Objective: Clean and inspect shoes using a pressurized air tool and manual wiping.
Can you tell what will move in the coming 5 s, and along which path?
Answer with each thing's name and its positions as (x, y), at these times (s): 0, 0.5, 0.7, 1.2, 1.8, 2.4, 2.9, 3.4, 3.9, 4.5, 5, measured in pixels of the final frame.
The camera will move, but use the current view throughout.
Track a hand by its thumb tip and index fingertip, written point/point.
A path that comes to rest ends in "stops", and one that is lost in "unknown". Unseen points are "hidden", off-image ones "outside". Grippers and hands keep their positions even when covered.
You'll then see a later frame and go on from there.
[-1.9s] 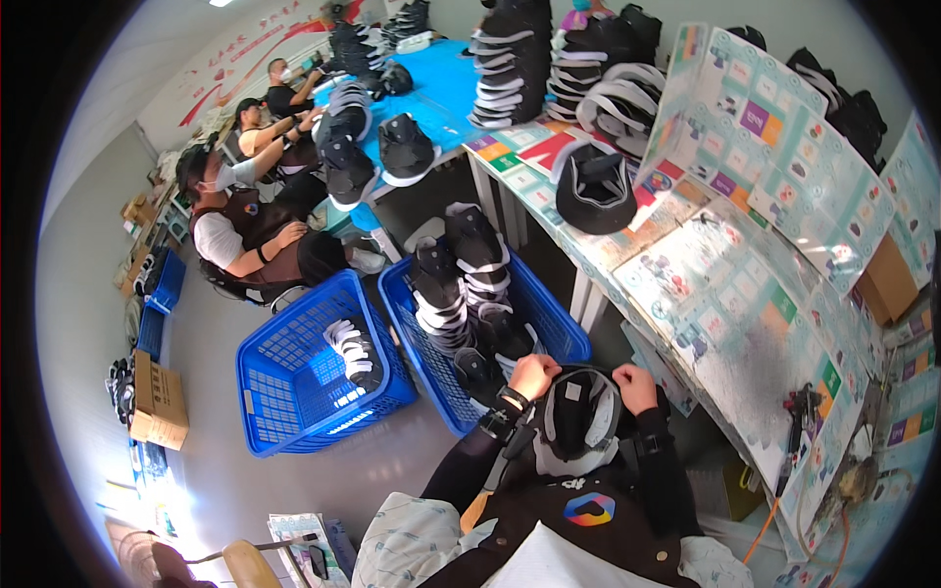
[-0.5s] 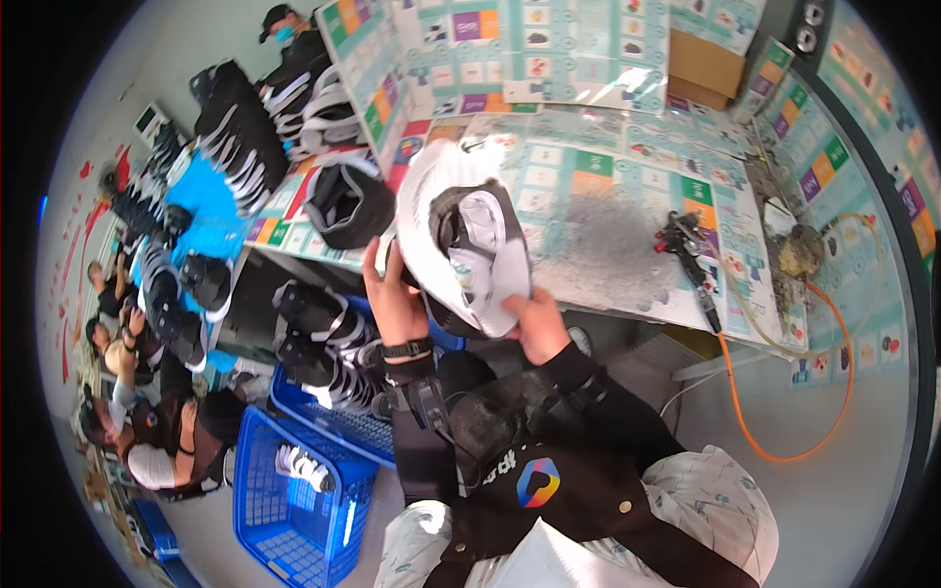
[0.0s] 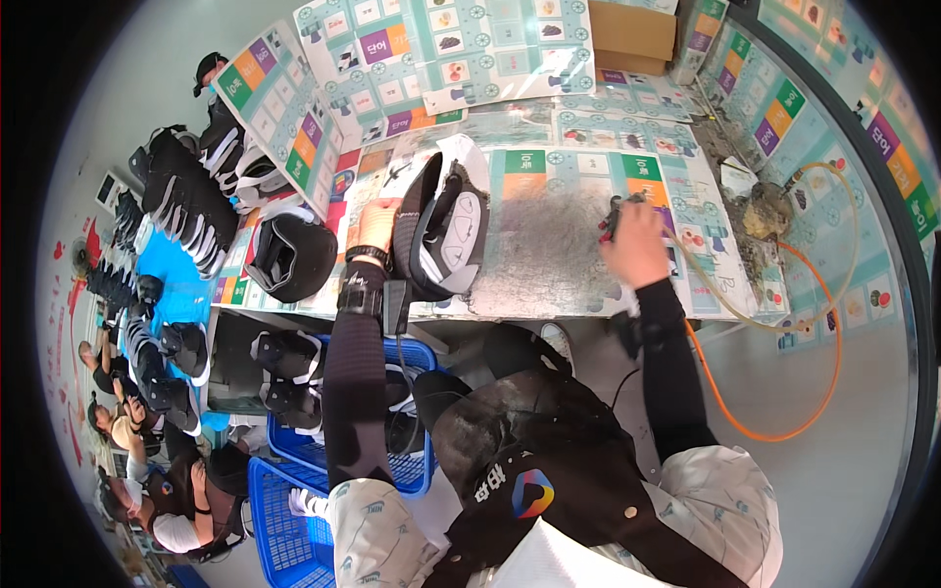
black shoe upper with white trim: (444, 223) (438, 231) (433, 239) (426, 238) (428, 235) (426, 239) (426, 225) (433, 214) (432, 223) (426, 232) (435, 229)
black and red air spray gun with hoses: (625, 223) (629, 222) (640, 196) (510, 246) (505, 246) (503, 258) (514, 267) (482, 260) (490, 272) (503, 246) (495, 242)
left hand: (389, 204)/(392, 208) (377, 219)/(376, 219) (395, 207)/(398, 215) (388, 216)/(392, 218) (392, 218)/(387, 216) (389, 215)/(385, 216) (370, 204)/(372, 195) (389, 190)/(386, 192) (393, 199)/(384, 202) (382, 207)/(380, 192) (389, 202)/(386, 187)
right hand: (596, 249)/(609, 219) (626, 238)/(624, 223) (644, 217)/(644, 204) (515, 268)/(512, 246) (508, 270)/(505, 255) (512, 276)/(515, 266) (515, 290)/(509, 279) (493, 274)/(495, 260) (505, 288)/(506, 274) (516, 264)/(509, 252) (505, 262)/(501, 250)

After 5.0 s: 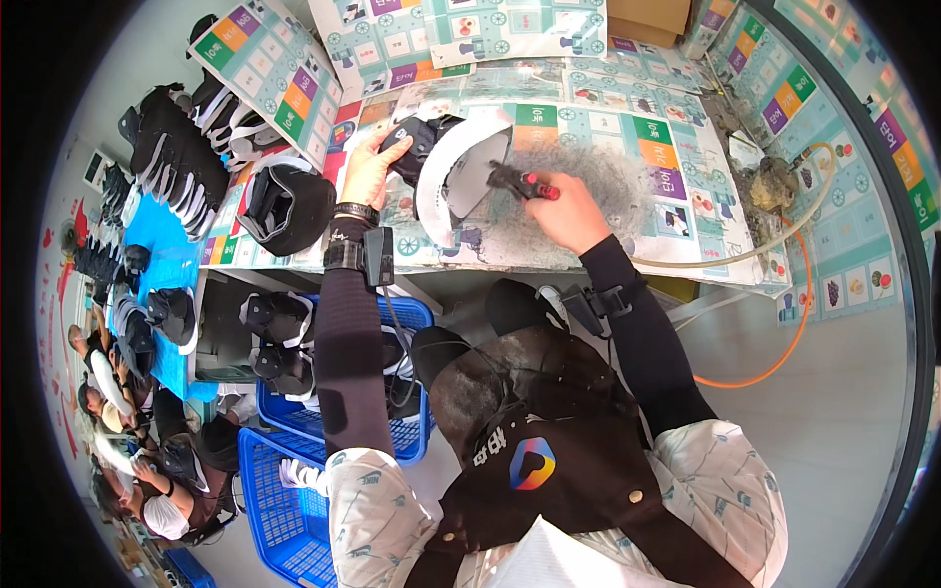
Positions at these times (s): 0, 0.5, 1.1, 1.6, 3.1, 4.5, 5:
black shoe upper with white trim: (453, 172) (449, 175) (425, 213) (437, 200) (444, 194) (420, 154) (480, 154)
black and red air spray gun with hoses: (522, 184) (515, 201) (514, 205) (519, 198) (512, 213) (651, 195) (570, 192)
left hand: (407, 140)/(404, 126) (407, 140)/(405, 125) (387, 157)/(389, 167) (402, 148)/(401, 154) (406, 148)/(407, 153) (439, 101)/(435, 96) (531, 124)/(510, 117)
right hand: (531, 205)/(525, 194) (530, 216)/(524, 203) (528, 230)/(521, 209) (531, 222)/(520, 211) (527, 231)/(522, 223) (646, 234)/(627, 202) (571, 212)/(563, 199)

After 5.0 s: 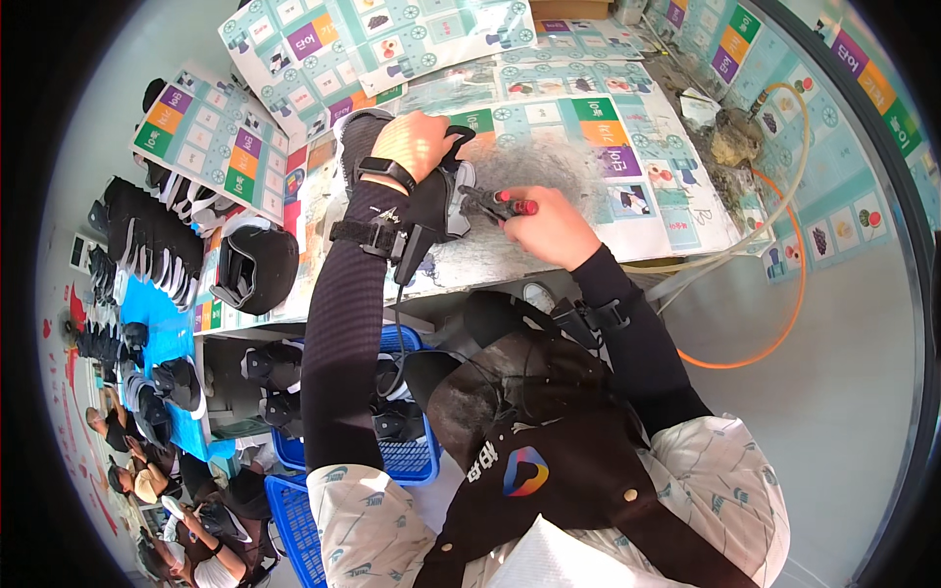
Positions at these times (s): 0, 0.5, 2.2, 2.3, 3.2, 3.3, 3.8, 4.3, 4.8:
black shoe upper with white trim: (416, 179) (409, 183) (384, 221) (385, 221) (356, 256) (366, 257) (369, 292) (337, 257) (393, 197)
black and red air spray gun with hoses: (496, 206) (506, 195) (489, 227) (491, 227) (577, 194) (585, 210) (585, 210) (579, 198) (596, 179)
left hand: (459, 137)/(438, 134) (465, 141)/(441, 139) (420, 263)/(405, 258) (419, 266)/(405, 262) (297, 313)/(295, 293) (306, 319)/(301, 304) (296, 339)/(293, 316) (266, 272)/(274, 274) (363, 171)/(353, 190)
right hand: (511, 221)/(504, 208) (519, 213)/(522, 200) (505, 250)/(502, 243) (506, 251)/(503, 246) (566, 210)/(580, 172) (475, 234)/(492, 192) (444, 212)/(433, 222) (570, 216)/(594, 180) (600, 198)/(607, 183)

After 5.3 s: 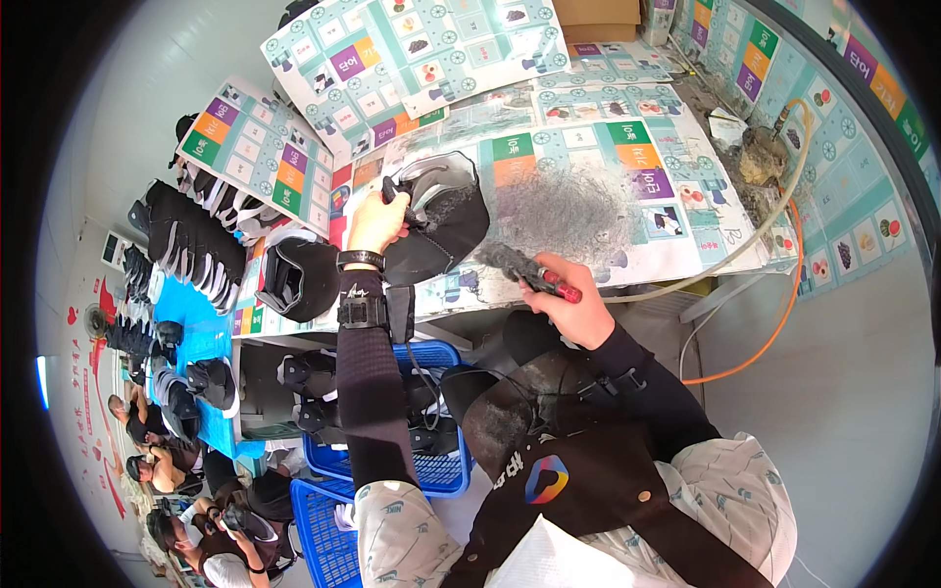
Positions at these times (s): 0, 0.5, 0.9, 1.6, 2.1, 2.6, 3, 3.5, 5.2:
black shoe upper with white trim: (437, 216) (429, 216) (442, 210) (437, 199) (445, 219) (441, 219) (444, 218) (403, 207) (119, 342)
black and red air spray gun with hoses: (528, 272) (535, 282) (567, 286) (597, 268) (551, 309) (546, 294) (568, 287) (621, 215) (654, 196)
left hand: (405, 194)/(397, 207) (393, 199)/(391, 204) (407, 184)/(402, 168) (395, 173)/(396, 155) (408, 189)/(415, 172) (408, 188)/(418, 175) (408, 189)/(417, 175) (347, 173)/(335, 172) (117, 364)/(121, 355)
right hand: (530, 297)/(530, 279) (541, 303)/(540, 292) (569, 312)/(569, 297) (593, 299)/(590, 274) (562, 333)/(558, 311) (556, 317)/(551, 300) (576, 314)/(572, 300) (624, 231)/(624, 215) (570, 264)/(557, 253)

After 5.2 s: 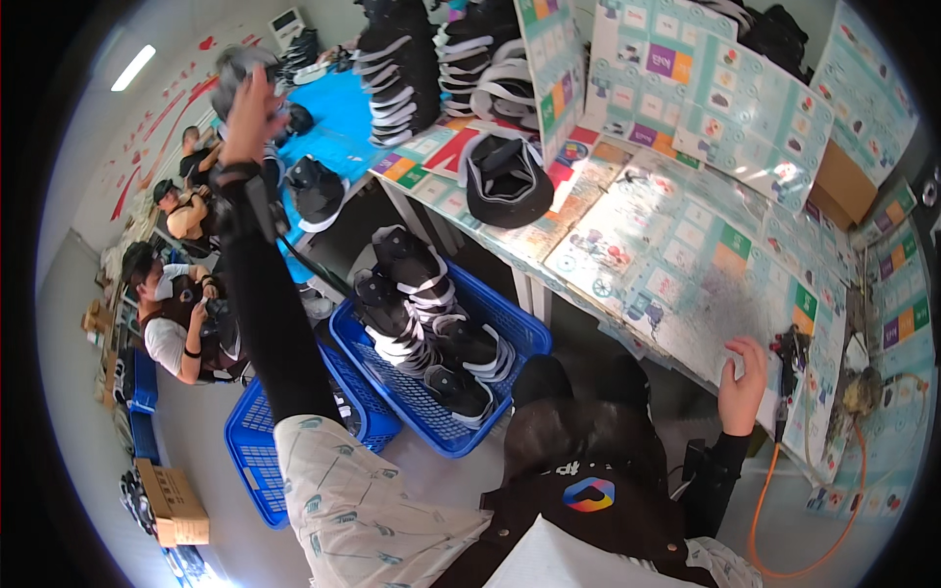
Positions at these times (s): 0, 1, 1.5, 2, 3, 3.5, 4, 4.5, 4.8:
black shoe upper with white trim: (243, 82) (229, 205) stops
black shoe upper with white trim: (459, 394) (447, 390) (442, 389) (399, 373) (521, 420) (535, 430) (540, 420) (529, 429) (505, 403)
left hand: (245, 88)/(252, 87) (451, 386)/(429, 374) (448, 384)/(441, 380) (411, 370)/(413, 362) (509, 388)/(503, 376) (517, 389)/(517, 383) (514, 365)/(511, 369) (521, 378)/(513, 374) (478, 357)/(472, 338)
right hand: (725, 361)/(725, 346) (687, 364)/(681, 358) (672, 350)/(662, 345) (654, 355)/(643, 352) (561, 375)/(560, 363) (579, 374)/(579, 368) (575, 355)/(577, 359) (552, 381)/(538, 361) (593, 330)/(589, 310)

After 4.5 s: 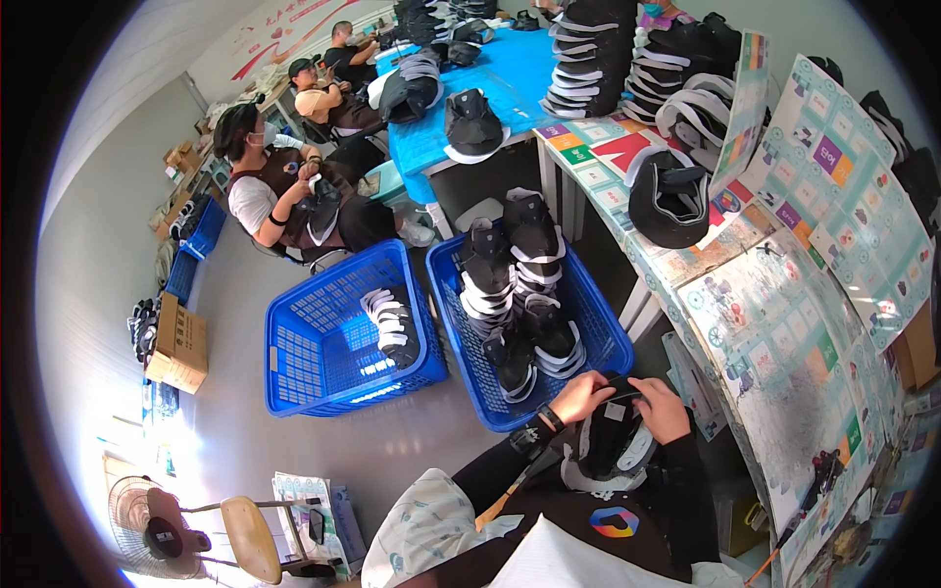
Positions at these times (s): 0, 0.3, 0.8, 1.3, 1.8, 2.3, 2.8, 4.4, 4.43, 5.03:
black and red air spray gun with hoses: (820, 476) (820, 476) (820, 476) (820, 476) (822, 464) (805, 433) (814, 433) (807, 415) (803, 419) (794, 430)
black shoe upper with white trim: (609, 437) (615, 400) (761, 327) (789, 361) (765, 335) (768, 337) (775, 344) (792, 334) stops
left hand: (607, 390)/(601, 383) (591, 351)/(591, 332) (707, 319)/(722, 323) (790, 297)/(785, 288) (771, 284)/(768, 279) (773, 286)/(769, 279) (778, 291)/(774, 286) (795, 281)/(791, 278) (796, 283)/(791, 279) (799, 280)/(795, 273)
right hand: (637, 405)/(635, 381) (699, 376)/(705, 357) (750, 401)/(751, 389) (751, 405)/(732, 403) (803, 476)/(824, 475) (796, 441)/(793, 430) (800, 434)/(808, 424) (794, 428)/(798, 418) (793, 430)/(797, 419) (783, 448)/(782, 434)

